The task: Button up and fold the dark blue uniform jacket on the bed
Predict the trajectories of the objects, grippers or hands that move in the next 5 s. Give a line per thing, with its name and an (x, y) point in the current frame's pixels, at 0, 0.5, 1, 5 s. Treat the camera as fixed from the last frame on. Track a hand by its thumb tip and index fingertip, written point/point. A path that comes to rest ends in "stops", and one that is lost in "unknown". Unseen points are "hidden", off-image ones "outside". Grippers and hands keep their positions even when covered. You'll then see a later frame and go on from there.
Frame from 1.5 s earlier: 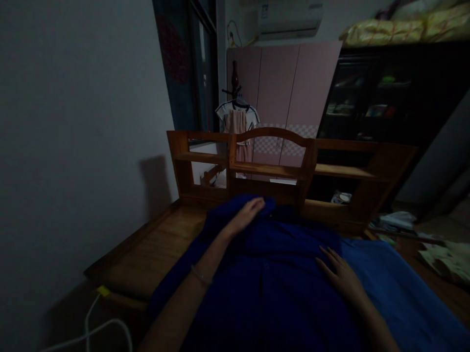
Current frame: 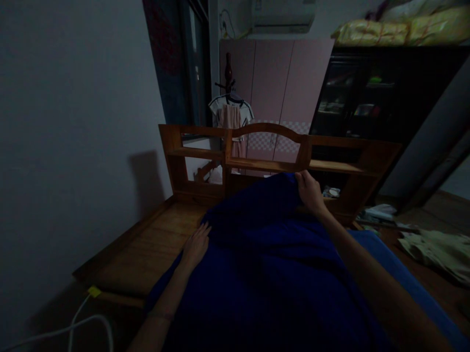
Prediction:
dark blue uniform jacket: (261, 269) (262, 273) (263, 269) (264, 238)
left hand: (206, 237)/(212, 227) (199, 244)/(210, 230) unknown
right hand: (297, 174)/(295, 180) (308, 214)/(313, 203) (321, 238)/(322, 233) (314, 223)/(310, 221)

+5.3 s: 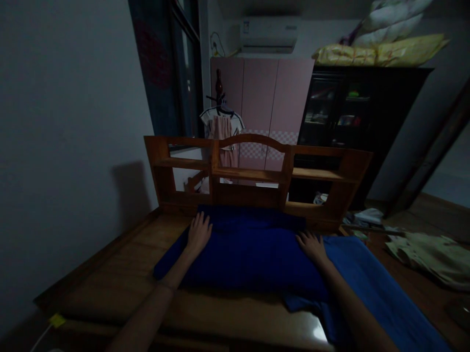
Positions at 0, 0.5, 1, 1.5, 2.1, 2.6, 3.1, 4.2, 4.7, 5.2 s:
dark blue uniform jacket: (248, 250) (249, 255) (244, 253) (242, 255) (247, 255) (246, 252) (238, 271) (255, 261) (229, 196) (227, 300)
left hand: (214, 225)/(212, 217) (246, 242)/(245, 229) (250, 216)/(248, 213) (252, 210)/(251, 206) (244, 240)/(247, 229) (248, 225)/(244, 208) (242, 237)/(241, 232) (193, 171)/(197, 170) unknown
right hand: (297, 237)/(298, 232) (265, 264)/(264, 246) unknown

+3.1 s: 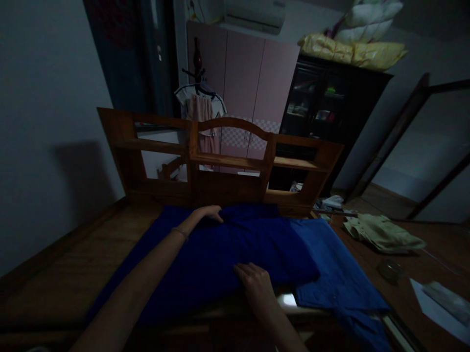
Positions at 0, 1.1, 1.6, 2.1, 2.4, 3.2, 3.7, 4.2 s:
dark blue uniform jacket: (219, 256) (237, 245) (210, 181) (208, 284) (204, 285) (207, 278) (208, 277) (212, 275)
left hand: (224, 223)/(223, 219) (163, 149)/(170, 150) unknown
right hand: (246, 274)/(232, 267) (333, 218)/(321, 199) (288, 164)/(283, 157) (280, 286)/(270, 277) (270, 283)/(266, 271) (215, 267)/(216, 247) (225, 264)/(238, 243) (181, 337)/(159, 322)

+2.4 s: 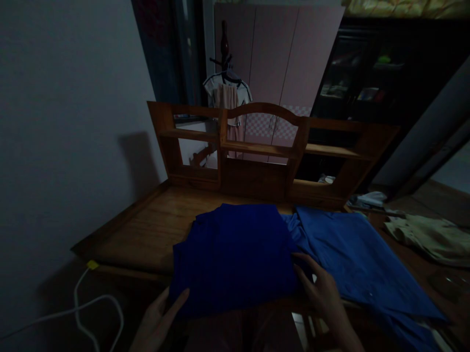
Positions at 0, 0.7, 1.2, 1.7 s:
left hand: (187, 286)/(185, 276) (238, 249)/(235, 231) (213, 249)/(209, 233) (196, 255)/(195, 240)
right hand: (299, 265)/(295, 254) (245, 244)/(245, 227) (253, 243)/(266, 227) (219, 292)/(203, 277)

